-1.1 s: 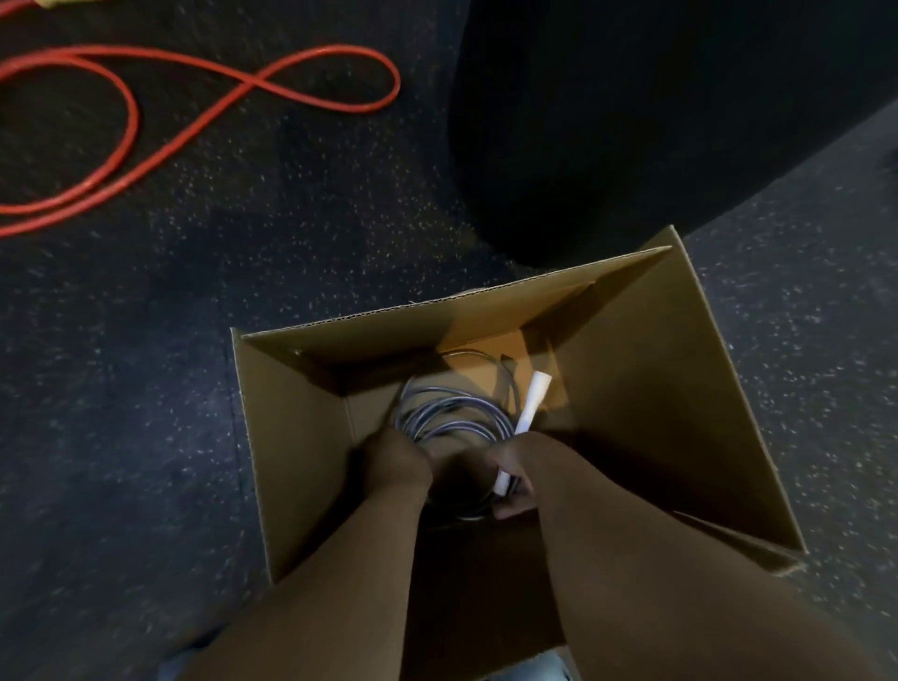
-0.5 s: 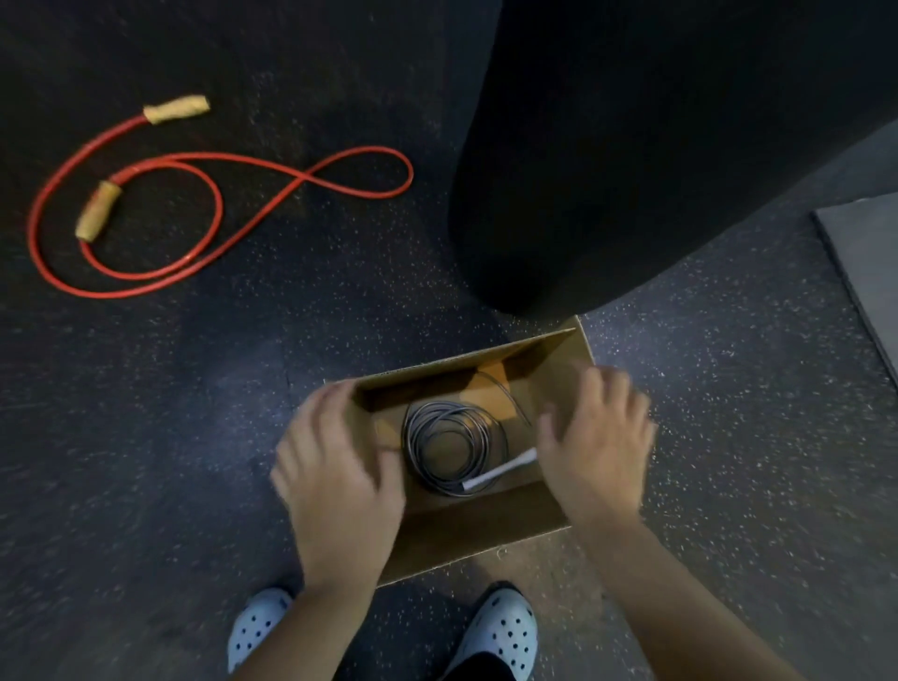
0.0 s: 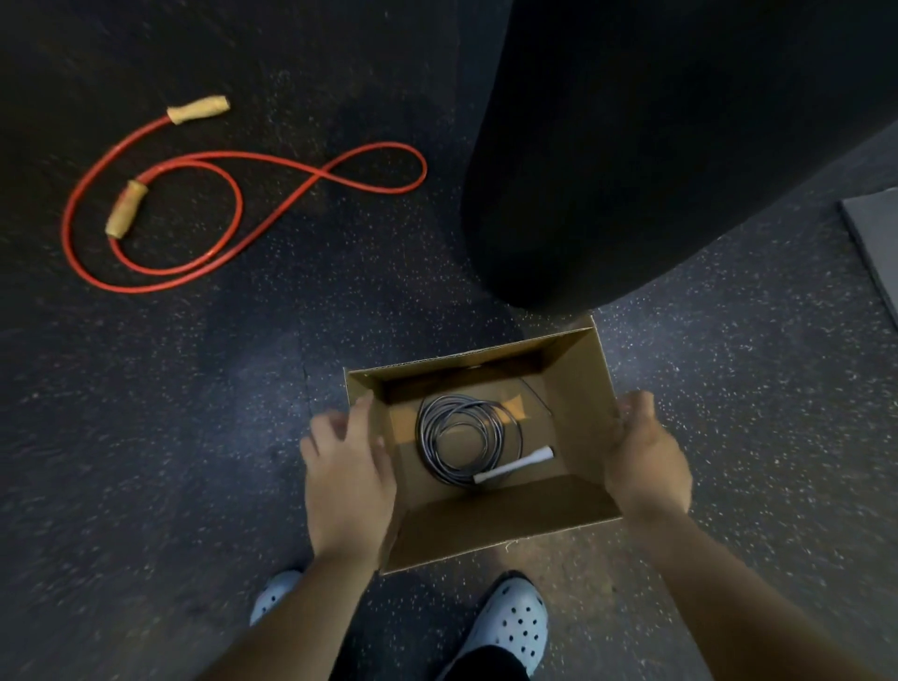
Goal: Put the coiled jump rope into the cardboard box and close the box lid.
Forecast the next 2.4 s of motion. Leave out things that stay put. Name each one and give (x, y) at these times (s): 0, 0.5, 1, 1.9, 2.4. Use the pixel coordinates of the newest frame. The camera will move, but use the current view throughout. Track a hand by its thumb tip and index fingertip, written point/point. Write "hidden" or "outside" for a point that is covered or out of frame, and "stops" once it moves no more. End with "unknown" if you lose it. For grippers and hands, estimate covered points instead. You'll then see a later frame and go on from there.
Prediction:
left hand: (379, 435)/(365, 398) (434, 377)/(446, 317) (415, 404)/(461, 335) (476, 454)/(472, 395) (455, 433)/(450, 388)
right hand: (621, 421)/(626, 413) (545, 432)/(547, 408) (488, 461)/(503, 416) (485, 447)/(505, 364) (497, 420)/(496, 376)

